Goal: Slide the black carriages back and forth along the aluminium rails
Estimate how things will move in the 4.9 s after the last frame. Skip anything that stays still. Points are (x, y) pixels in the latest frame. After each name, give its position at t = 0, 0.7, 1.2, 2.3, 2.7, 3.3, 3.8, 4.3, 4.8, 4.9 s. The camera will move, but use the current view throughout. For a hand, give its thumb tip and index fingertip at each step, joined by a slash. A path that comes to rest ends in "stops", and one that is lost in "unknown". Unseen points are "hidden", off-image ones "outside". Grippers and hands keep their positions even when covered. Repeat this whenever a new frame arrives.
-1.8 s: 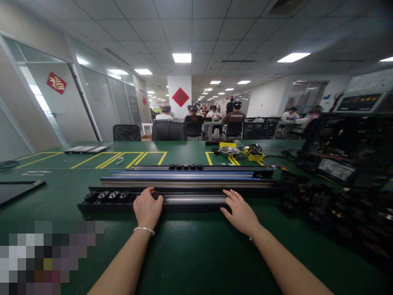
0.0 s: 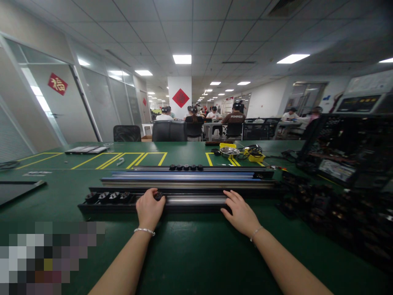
small black carriage block: (158, 197) (160, 197) (163, 196) (167, 196) (168, 197) (170, 197) (174, 198) (174, 197) (179, 198) (180, 198)
left hand: (162, 196)/(157, 190) (166, 196)/(160, 191) (168, 196)/(162, 191) (172, 197)/(166, 190) (174, 197)/(167, 192) (175, 198)/(169, 192) (170, 193)/(167, 197) (168, 193)/(169, 201) (173, 194)/(175, 201) (174, 194)/(176, 201)

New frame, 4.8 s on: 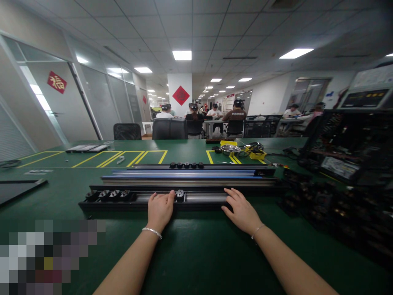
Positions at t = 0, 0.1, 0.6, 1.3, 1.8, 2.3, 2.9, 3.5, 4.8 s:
small black carriage block: (179, 196) (180, 196) (185, 196) (188, 196) (191, 195) (193, 196) (196, 196) (198, 196) (202, 195)
left hand: (174, 192)/(176, 198) (174, 192)/(176, 198) (179, 194)/(181, 200) (182, 196)/(185, 200) (184, 197)/(188, 200) (186, 200)/(190, 200) (189, 203)/(193, 201) stops
right hand: (224, 207)/(225, 205) (224, 207)/(225, 205) (224, 207)/(225, 205) (224, 207)/(225, 205) (224, 207)/(225, 204) (223, 207)/(219, 198) (210, 214)/(202, 200) (212, 211)/(202, 200) (214, 209)/(206, 200)

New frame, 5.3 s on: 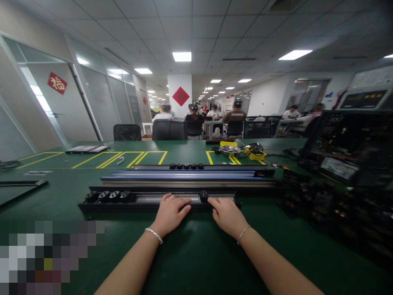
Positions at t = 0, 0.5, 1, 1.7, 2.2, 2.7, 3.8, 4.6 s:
small black carriage block: (204, 196) (207, 196) (210, 197) (212, 196) (215, 197) (218, 197) (223, 196) (228, 196)
right hand: (215, 209)/(208, 201) (217, 208)/(210, 200) (217, 204)/(213, 201) (210, 198)/(212, 192) (214, 198)/(214, 193) (216, 197)/(216, 193) (222, 197)/(222, 193) (227, 197)/(227, 192)

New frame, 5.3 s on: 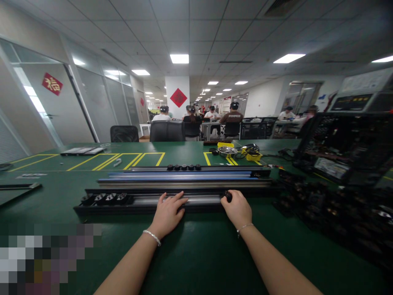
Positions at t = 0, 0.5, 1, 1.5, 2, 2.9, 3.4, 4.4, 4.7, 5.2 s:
small black carriage block: (228, 196) (231, 196) (233, 195) (235, 195) (237, 196) hidden hidden hidden hidden hidden
left hand: (182, 209)/(188, 201) (182, 209)/(188, 200) (182, 209)/(188, 199) (182, 209)/(188, 199) (182, 209)/(188, 199) (182, 209)/(187, 199) (183, 208)/(187, 200) (128, 196)/(117, 195) stops
right hand: (226, 196)/(227, 193) (229, 196)/(230, 193) (230, 196)/(231, 194) (232, 196)/(233, 193) (233, 196)/(235, 192) (268, 210)/(272, 214) unknown

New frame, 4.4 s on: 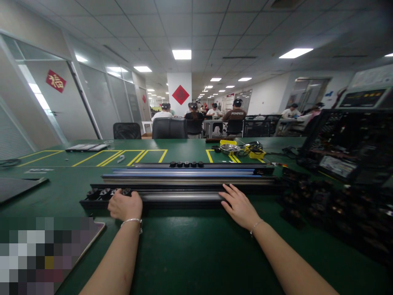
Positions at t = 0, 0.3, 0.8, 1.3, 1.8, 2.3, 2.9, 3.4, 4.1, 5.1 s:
small black carriage block: (126, 193) (126, 193) (126, 193) (130, 192) (133, 192) (136, 192) (138, 192) (140, 192) (143, 192) (148, 192)
left hand: (132, 191)/(121, 190) (132, 192)/(120, 190) (132, 190)/(122, 189) (136, 190)/(126, 189) (139, 190)/(129, 188) (141, 190)/(130, 187) (143, 190)/(133, 188) (145, 190)/(136, 188) (147, 191)/(140, 188) (151, 191)/(145, 187)

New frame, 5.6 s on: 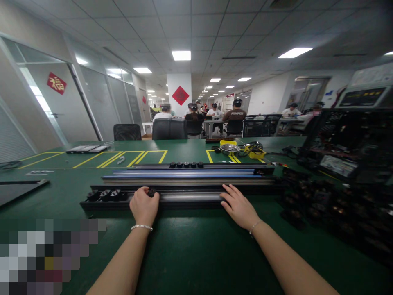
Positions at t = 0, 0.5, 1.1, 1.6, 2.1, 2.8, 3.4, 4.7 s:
small black carriage block: (151, 193) (154, 193) (158, 193) (159, 193) (161, 193) (163, 193) (166, 193) (172, 193)
left hand: (154, 192)/(148, 188) (157, 193)/(152, 189) (161, 192)/(155, 189) (163, 192)/(157, 189) (165, 193)/(159, 189) (167, 192)/(160, 189) (170, 193)/(163, 189) (175, 194)/(170, 195)

